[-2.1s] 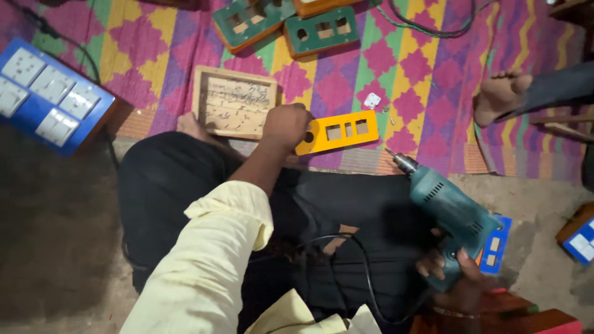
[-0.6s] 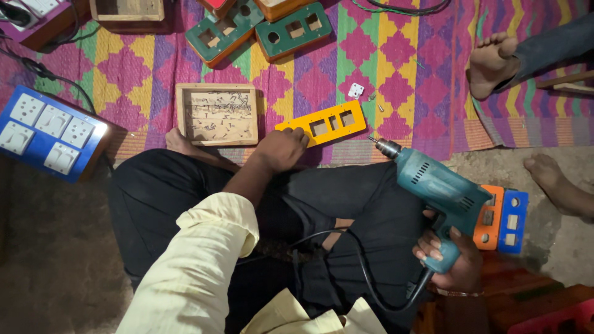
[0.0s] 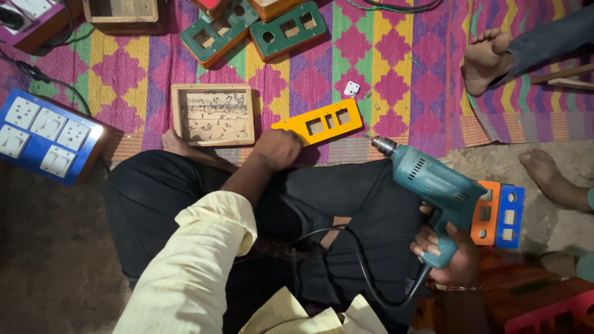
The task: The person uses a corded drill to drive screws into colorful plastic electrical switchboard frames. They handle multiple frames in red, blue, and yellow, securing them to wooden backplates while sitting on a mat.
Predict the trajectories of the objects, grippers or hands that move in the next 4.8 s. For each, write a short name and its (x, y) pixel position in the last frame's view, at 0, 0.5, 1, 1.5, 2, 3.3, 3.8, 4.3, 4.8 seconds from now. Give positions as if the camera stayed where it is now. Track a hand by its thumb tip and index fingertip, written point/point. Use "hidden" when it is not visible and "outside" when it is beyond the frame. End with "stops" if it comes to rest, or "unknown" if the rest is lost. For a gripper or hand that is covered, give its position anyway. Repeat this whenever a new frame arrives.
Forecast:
teal corded drill: (438, 185) (438, 185) (437, 183) (436, 184) (436, 184) (427, 183) (422, 179) (425, 179) (427, 180)
yellow switchboard frame: (318, 124) (318, 124) (318, 124) (318, 124) (318, 124) (318, 124) (318, 124) (318, 124) (339, 109)
left hand: (298, 146)/(295, 145) (288, 133)/(289, 130) (274, 125)/(264, 126) (276, 138)/(271, 139) (273, 136)/(272, 139) (302, 129)/(297, 124) (303, 135)/(294, 112) (301, 136)/(298, 122) (313, 134)/(306, 119)
right hand: (452, 227)/(423, 210) (452, 226)/(423, 210) (455, 226)/(422, 209) (453, 226)/(422, 208) (452, 226)/(422, 209) (446, 226)/(418, 208) (433, 220)/(411, 203) (436, 219)/(414, 204) (441, 220)/(415, 204)

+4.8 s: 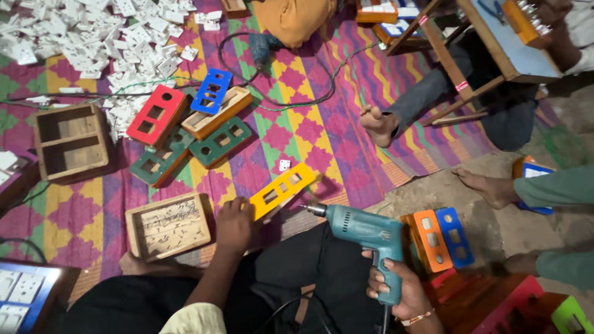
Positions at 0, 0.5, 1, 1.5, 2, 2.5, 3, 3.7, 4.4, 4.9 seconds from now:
yellow switchboard frame: (278, 192) (314, 210) (305, 213) (305, 213) (305, 213) (305, 213) (305, 213) (305, 213) (305, 213) (309, 208)
long wooden backplate box: (286, 200) (286, 200) (267, 203) (247, 214) (251, 212) (198, 212) (157, 244) (151, 247) (268, 198) (271, 196)
left hand: (262, 220)/(252, 209) (300, 231)/(289, 224) (262, 236)/(236, 203) (241, 228)/(222, 194) (236, 228)/(230, 195) (183, 233)/(178, 192) (169, 269)/(189, 238) (137, 272)/(110, 235) (259, 221)/(234, 193) (294, 229)/(286, 220)
right hand: (388, 263)/(365, 255) (395, 269)/(371, 256) (392, 266)/(370, 254) (392, 265)/(369, 253) (392, 265)/(369, 254) (391, 263)/(367, 252) (390, 262)/(367, 250) (390, 262)/(367, 251) (396, 263)/(370, 253) (400, 263)/(371, 254)

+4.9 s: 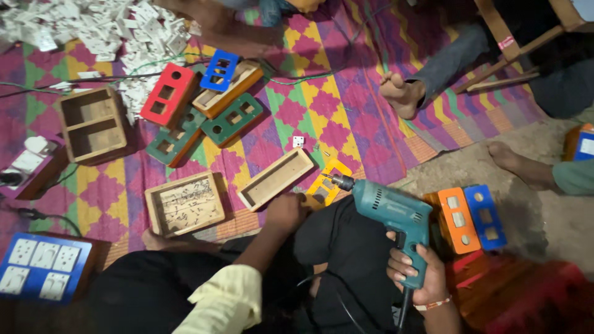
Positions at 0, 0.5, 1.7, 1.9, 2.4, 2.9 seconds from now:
yellow switchboard frame: (324, 186) (328, 184) (264, 172) (266, 173) (273, 176) (275, 176)
left hand: (309, 208)/(300, 200) (314, 189)/(307, 181) (281, 201)/(277, 175) (275, 198)/(276, 177) (277, 198)/(282, 183) (282, 194)/(277, 178)

